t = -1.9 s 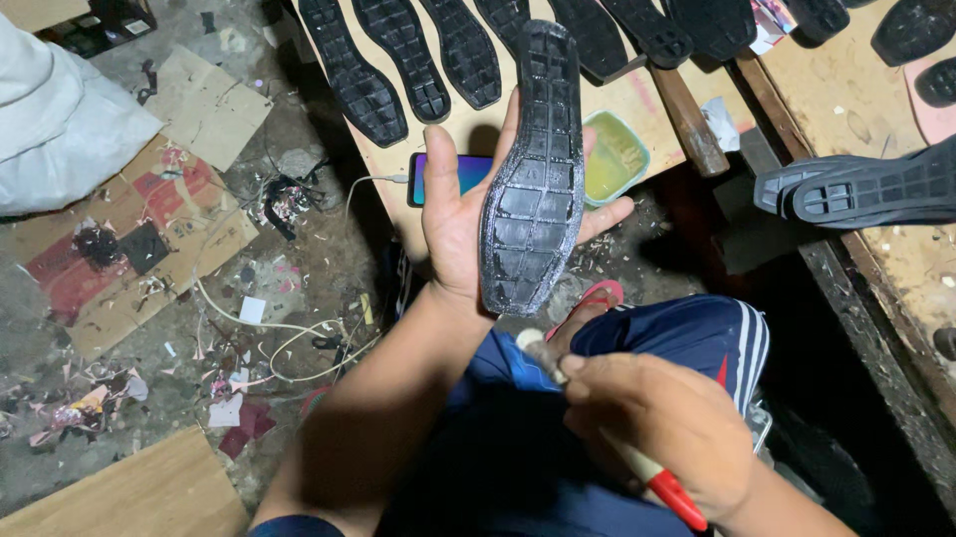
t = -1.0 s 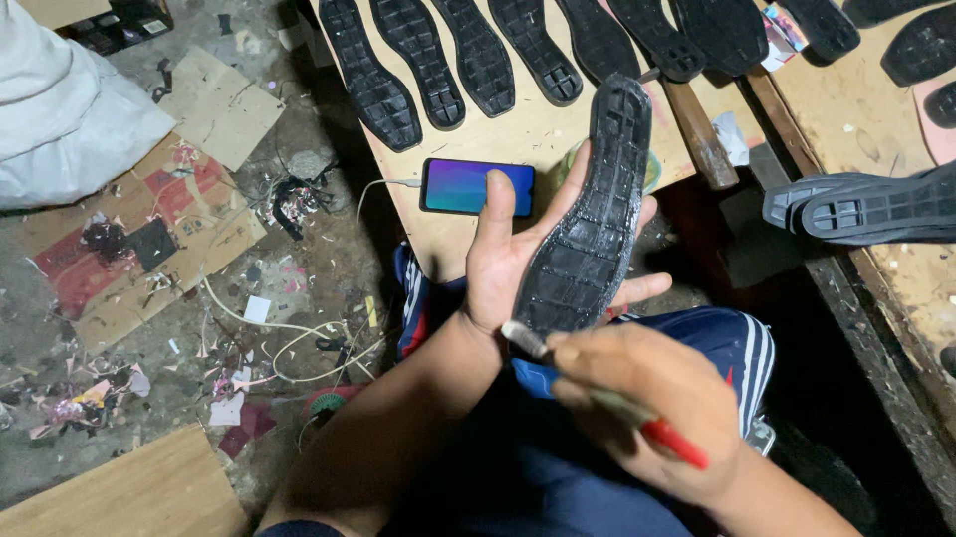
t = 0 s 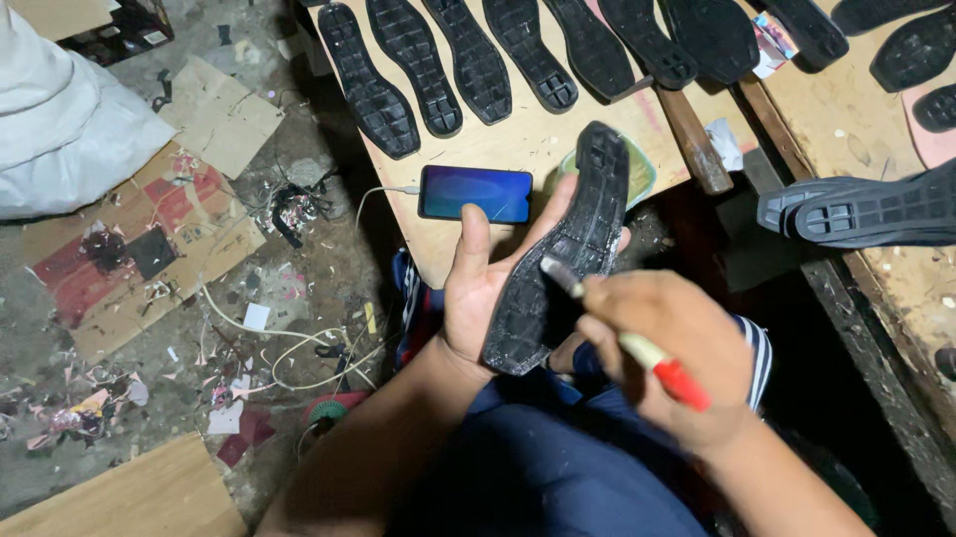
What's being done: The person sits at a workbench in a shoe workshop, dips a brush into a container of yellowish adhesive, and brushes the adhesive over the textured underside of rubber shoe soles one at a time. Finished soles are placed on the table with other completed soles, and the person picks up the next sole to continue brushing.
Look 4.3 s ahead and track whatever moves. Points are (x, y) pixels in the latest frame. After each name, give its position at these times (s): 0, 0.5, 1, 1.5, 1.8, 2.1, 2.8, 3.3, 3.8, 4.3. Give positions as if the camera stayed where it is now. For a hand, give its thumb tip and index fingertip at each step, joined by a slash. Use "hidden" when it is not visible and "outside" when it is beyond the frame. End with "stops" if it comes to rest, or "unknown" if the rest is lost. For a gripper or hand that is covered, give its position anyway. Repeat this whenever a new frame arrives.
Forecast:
red-tipped glue brush: (624, 334) (709, 389) (676, 271) (733, 240) (745, 250) (727, 279) (657, 369) (738, 394) (810, 468) (676, 359)
black rubber shoe sole: (565, 251) (498, 275) (521, 320) (516, 321) (510, 327) (510, 339) (572, 335) (682, 347) (779, 399) (618, 322)
left hand: (463, 205)/(581, 180) (373, 230)/(537, 196) (420, 275)/(564, 275) (414, 280)/(558, 275) (414, 280)/(554, 272) (421, 287)/(550, 273) (545, 300)/(586, 239) (675, 299)/(722, 263) (607, 299)/(642, 303) (552, 317)/(585, 292)
right hand: (579, 331)/(595, 310) (650, 390)/(662, 350) (639, 277)/(647, 250) (690, 235)/(702, 220) (702, 248)/(710, 230) (690, 275)/(696, 258) (633, 366)/(601, 311) (762, 402)/(673, 313) (873, 481)/(784, 366) (651, 363)/(615, 306)

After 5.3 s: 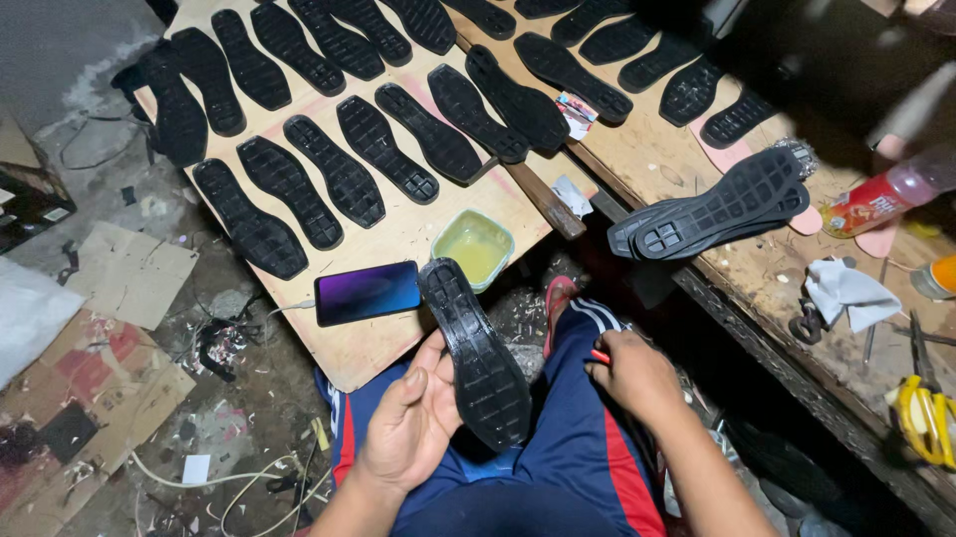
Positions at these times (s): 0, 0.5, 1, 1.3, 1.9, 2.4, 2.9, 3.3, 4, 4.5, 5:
red-tipped glue brush: (600, 357) (614, 349) (621, 351) (619, 353) (611, 346) (602, 345) (597, 345) (596, 346) (593, 345) (595, 351) (603, 337)
black rubber shoe sole: (475, 354) (481, 363) (515, 353) (540, 311) (592, 203) (589, 187) (605, 174) (619, 155) (602, 167) stops
stack of black rubber soles: (713, 206) (713, 206) (713, 206) (713, 206) (713, 206) (713, 206) (713, 206) (713, 206) (715, 214) (732, 264) (465, 433)
left hand: (419, 370)/(465, 321) (432, 377)/(474, 333) (472, 355)/(508, 316) (504, 295)/(531, 268) (592, 166)/(600, 184) (619, 150)/(613, 163) (647, 143)/(640, 140) (629, 153)/(619, 129) (689, 257)/(679, 190) (685, 296)/(699, 255) (438, 476)/(448, 426)
right hand: (586, 369)/(601, 346) (586, 359)/(608, 342) (599, 338)/(625, 343) (598, 330)/(622, 344) (592, 322)/(613, 333) (584, 320)/(605, 330) (579, 322)/(599, 334) (580, 325)/(600, 336) (578, 321)/(596, 332) (578, 331)/(595, 334) (582, 320)/(604, 327)

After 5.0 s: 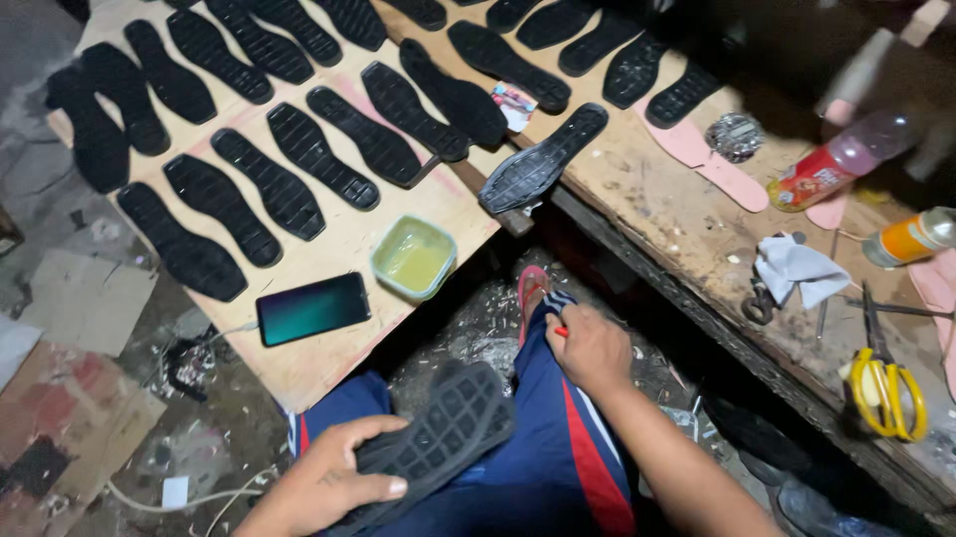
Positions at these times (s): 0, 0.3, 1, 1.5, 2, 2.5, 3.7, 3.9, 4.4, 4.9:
red-tipped glue brush: (563, 331) (545, 327) (450, 237) (438, 230) (490, 261) (498, 312) (482, 346) (485, 357) (443, 375) (480, 340)
stack of black rubber soles: (426, 445) (359, 511) (334, 526) (321, 490) stops
black rubber shoe sole: hidden hidden hidden outside (302, 505) (330, 444) (334, 466) (335, 465) (341, 471) (324, 472)
left hand: (400, 490)/(412, 436) outside/(337, 492) outside outside/(111, 531) (269, 497)/(316, 409) (296, 511)/(349, 359) (256, 517)/(363, 378) (263, 514)/(365, 373) (288, 533)/(368, 382) (248, 522)/(354, 374)
right hand: (541, 315)/(564, 320) (525, 324)/(533, 310) (445, 250)/(440, 232) (426, 241)/(423, 225) (490, 257)/(484, 248) (481, 322)/(481, 300) (457, 346)/(463, 331) (450, 357)/(459, 341) (409, 376)/(413, 361) (450, 348)/(454, 334)

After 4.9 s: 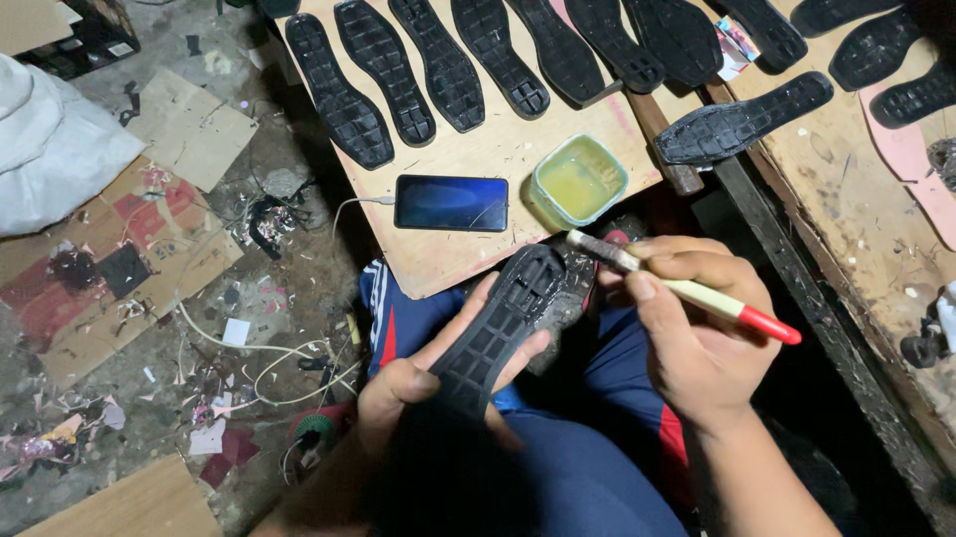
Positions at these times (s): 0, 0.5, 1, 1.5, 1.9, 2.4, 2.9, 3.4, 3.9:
red-tipped glue brush: (683, 288) (654, 313) (692, 215) (604, 171) (653, 205) (643, 312) (634, 303) (624, 380) (680, 279)
black rubber shoe sole: (478, 361) (473, 356) (440, 332) (444, 317) (452, 297) (481, 300) (489, 297) (494, 284) (490, 295)
left hand: (425, 382)/(506, 280) (422, 374)/(500, 279) (386, 329)/(459, 263) (387, 332)/(477, 278) (397, 330)/(484, 247) (423, 347)/(507, 251) (436, 342)/(518, 239) (435, 298)/(517, 222) (437, 320)/(518, 228)
right hand: (640, 285)/(655, 273) (613, 312)/(625, 299) (666, 221)/(675, 197) (579, 185)/(590, 169) (634, 207)/(637, 190) (613, 318)/(618, 305) (604, 313)/(613, 295) (595, 375)/(600, 360) (649, 273)/(660, 266)

